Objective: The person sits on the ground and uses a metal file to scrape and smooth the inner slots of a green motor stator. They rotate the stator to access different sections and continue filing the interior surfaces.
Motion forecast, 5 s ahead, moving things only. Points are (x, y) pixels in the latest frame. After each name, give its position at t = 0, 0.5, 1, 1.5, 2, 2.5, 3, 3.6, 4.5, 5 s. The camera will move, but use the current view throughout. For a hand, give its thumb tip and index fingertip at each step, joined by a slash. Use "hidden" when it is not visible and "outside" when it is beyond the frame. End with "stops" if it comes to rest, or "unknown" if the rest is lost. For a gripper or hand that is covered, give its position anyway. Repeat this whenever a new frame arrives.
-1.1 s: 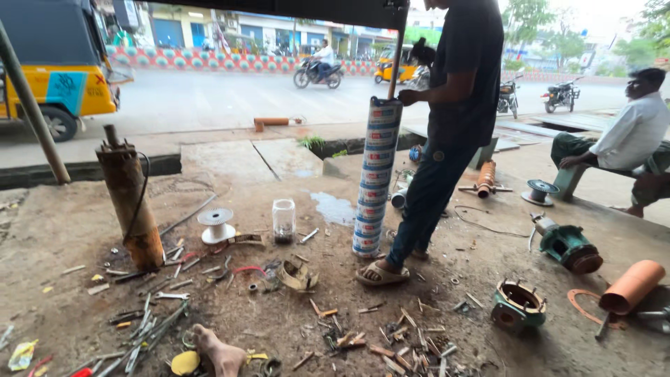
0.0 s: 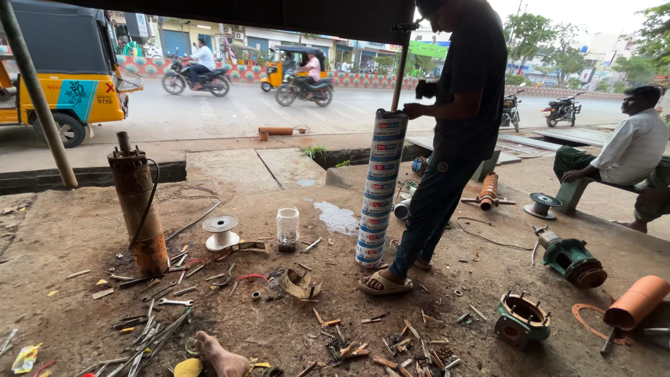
left hand: (296, 374)/(291, 372) outside outside outside outside outside outside stops

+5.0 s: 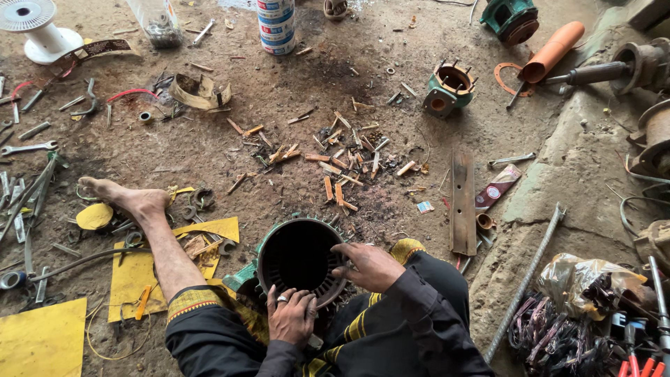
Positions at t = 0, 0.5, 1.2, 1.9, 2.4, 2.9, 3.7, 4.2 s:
metal file: (315, 341) (314, 341) (313, 341) (312, 338) (313, 337) (306, 340) (295, 346) (299, 346)
left hand: (314, 300)/(311, 294) (313, 301)/(311, 295) (311, 299)/(309, 294) (310, 298)/(308, 292) (312, 297)/(309, 292) (304, 294)/(302, 285) (294, 303)/(291, 302) (299, 305)/(296, 303)

